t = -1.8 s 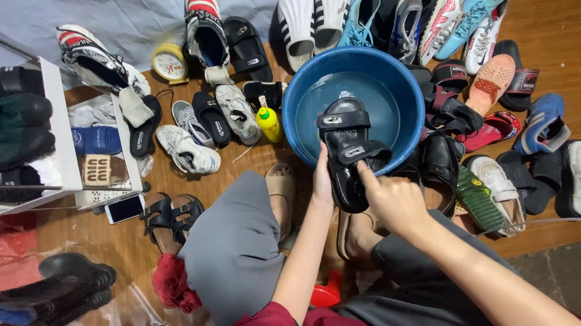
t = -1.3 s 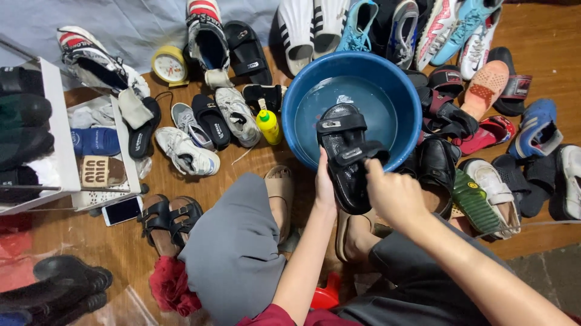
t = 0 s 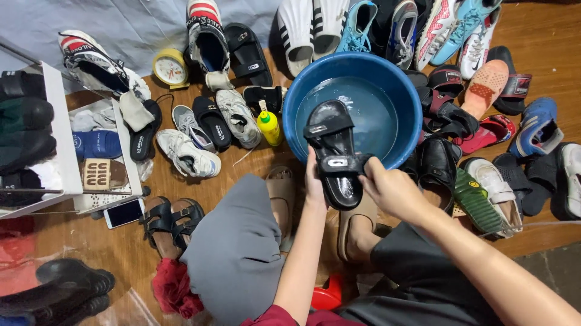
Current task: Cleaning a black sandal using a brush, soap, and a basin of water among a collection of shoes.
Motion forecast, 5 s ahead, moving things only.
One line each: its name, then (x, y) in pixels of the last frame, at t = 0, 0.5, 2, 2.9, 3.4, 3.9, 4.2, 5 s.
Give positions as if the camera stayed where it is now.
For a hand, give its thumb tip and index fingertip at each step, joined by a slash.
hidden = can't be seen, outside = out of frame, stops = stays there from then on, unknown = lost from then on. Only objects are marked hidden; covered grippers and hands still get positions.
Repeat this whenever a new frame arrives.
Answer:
black two-strap sandal: (335, 155) (334, 155) (339, 157) (347, 157) (344, 155) (336, 152) (347, 155) (339, 155)
black toothbrush: hidden (376, 168) (381, 200) (387, 171) (373, 182) (377, 175) (388, 160) (375, 175)
left hand: (309, 145)/(328, 140) (307, 145)/(328, 140) (316, 142)/(340, 137) (318, 144)/(341, 145) (316, 142)/(337, 141) (308, 143)/(331, 140) (319, 145)/(340, 142) (310, 142)/(330, 140)
right hand: (363, 180)/(372, 176) (389, 181)/(398, 178) (391, 209)/(404, 203) (390, 176)/(404, 178) (385, 190)/(395, 188) (392, 184)/(406, 187) (388, 167)/(399, 170) (385, 185)/(394, 183)

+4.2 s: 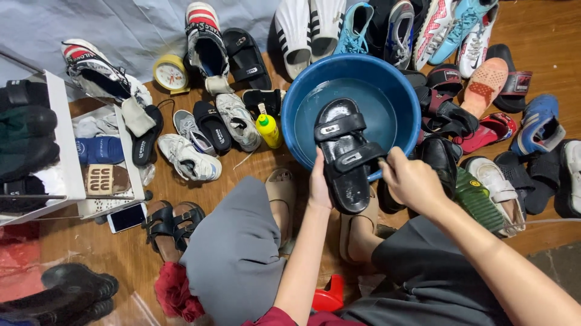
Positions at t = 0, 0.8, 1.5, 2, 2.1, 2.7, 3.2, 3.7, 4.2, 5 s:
black two-strap sandal: (343, 156) (335, 155) (327, 152) (325, 152) (328, 153) (315, 152) (319, 154) (327, 158) (332, 159) (320, 155)
black toothbrush: (384, 159) (371, 175) (372, 193) (377, 194) (370, 192) (351, 184) (346, 174) (343, 164) (347, 170) (326, 182)
left hand: (315, 146)/(336, 143) (306, 143)/(327, 141) (296, 146)/(320, 137) (296, 145)/(319, 134) (302, 143)/(325, 133) (288, 136)/(306, 134) (299, 139)/(303, 138) (311, 139)/(308, 136) (315, 142)/(310, 135) (290, 148)/(309, 135)
right hand: (384, 166)/(395, 170) (381, 185)/(391, 183) (396, 207)/(410, 209) (400, 206)/(418, 208) (392, 202)/(389, 193) (384, 210)/(358, 188) (377, 203)/(351, 174) (371, 192)/(347, 166) (376, 199)/(352, 171) (365, 206)/(334, 175)

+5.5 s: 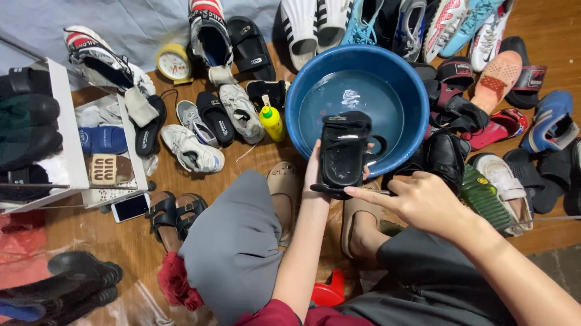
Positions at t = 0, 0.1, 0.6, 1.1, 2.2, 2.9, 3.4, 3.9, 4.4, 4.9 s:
black two-strap sandal: (344, 153) (341, 151) (350, 156) (339, 144) (325, 139) hidden hidden hidden hidden hidden
black toothbrush: (345, 191) (362, 189) (366, 195) (386, 164) (369, 176) (359, 181) (353, 182) (359, 176) (360, 169) (374, 167)
left hand: (322, 136)/(350, 125) (319, 136)/(352, 126) (325, 140)/(352, 130) (315, 133)/(341, 123) (297, 131)/(323, 124) unknown
right hand: (390, 206)/(352, 184) (399, 201)/(358, 187) (408, 193)/(369, 187) (429, 185)/(396, 162) (394, 204)/(371, 176) (386, 219)/(369, 179) (368, 227)/(365, 186) (381, 205)/(362, 176) (397, 184)/(368, 170) (410, 184)/(376, 169)

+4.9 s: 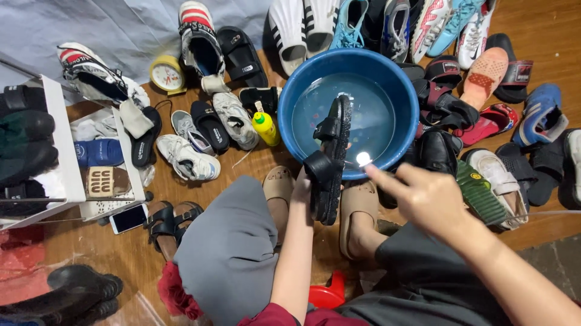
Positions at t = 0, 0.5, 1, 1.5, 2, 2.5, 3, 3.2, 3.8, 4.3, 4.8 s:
black two-strap sandal: hidden hidden (334, 162) (335, 170) (352, 170) (362, 146) (360, 142) (359, 146) (359, 142) (361, 144) (357, 152)
black toothbrush: (365, 168) (375, 149) (386, 135) (389, 129) (393, 124) (374, 140) (366, 146) (391, 123) (367, 149) (400, 128) (397, 126)
right hand: (401, 183)/(367, 170) (416, 159)/(383, 147) (422, 154)/(399, 134) (430, 148)/(401, 127) (428, 147)/(406, 123) (405, 165)/(378, 143) (397, 167)/(369, 149) (422, 149)/(396, 126) (402, 167)/(370, 149) (432, 149)/(412, 128) (432, 147)/(410, 126)

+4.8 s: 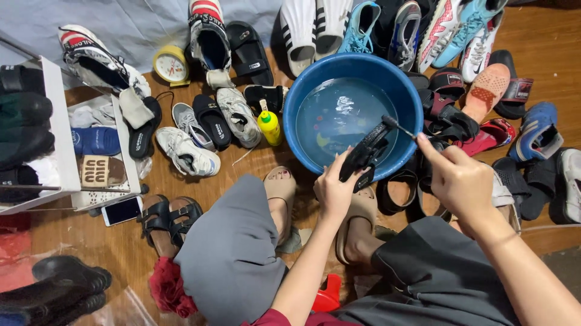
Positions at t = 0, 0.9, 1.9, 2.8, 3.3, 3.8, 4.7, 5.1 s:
black two-strap sandal: (365, 156) (332, 152) (327, 138) (345, 149) (330, 143) (337, 149) (336, 149) (324, 141)
black toothbrush: (409, 132) (424, 114) (365, 174) (369, 170) (372, 185) (374, 156) (366, 141) (360, 162)
left hand: (362, 170)/(349, 150) (302, 147)/(327, 146) (290, 130)/(320, 127) (312, 135)/(349, 135) (295, 132)/(332, 132) (308, 137)/(338, 139) (313, 138)/(337, 137) (304, 135)/(326, 132)
right hand: (441, 156)/(422, 133) (447, 145)/(437, 120) (396, 181)/(376, 177) (390, 180)/(374, 179) (395, 191)/(374, 188) (407, 164)/(386, 162) (392, 159)/(373, 148) (392, 170)/(376, 167)

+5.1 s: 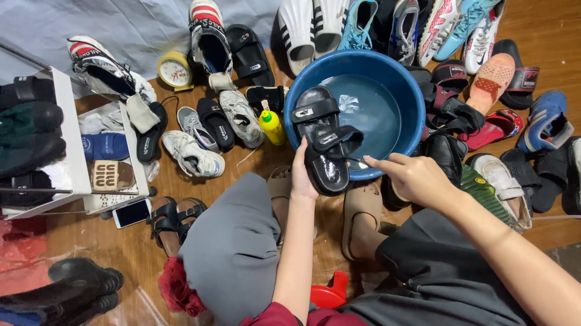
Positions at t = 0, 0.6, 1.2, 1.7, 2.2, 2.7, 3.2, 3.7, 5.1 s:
black two-strap sandal: (322, 140) (329, 143) (333, 146) (341, 150) (337, 158) (328, 149) (337, 151) (321, 156) (338, 159)
black toothbrush: (358, 159) (354, 158) (359, 160) (374, 143) (384, 140) (360, 177) (371, 170) (388, 129) (361, 130)
left hand: (302, 135)/(324, 131) (295, 132)/(325, 132) (299, 133)/(339, 136) (310, 135)/(344, 140) (314, 138)/(344, 146) (306, 139)/(327, 138) (318, 148)/(327, 137) (324, 169)/(310, 144) (332, 171)/(319, 142)
right hand: (390, 166)/(374, 164) (381, 164)/(362, 161) (387, 163)/(373, 164) (405, 156)/(383, 150) (411, 152)/(389, 142) (388, 182)/(374, 185) (409, 185)/(380, 167) (400, 147)/(392, 135) (394, 136)/(375, 134)

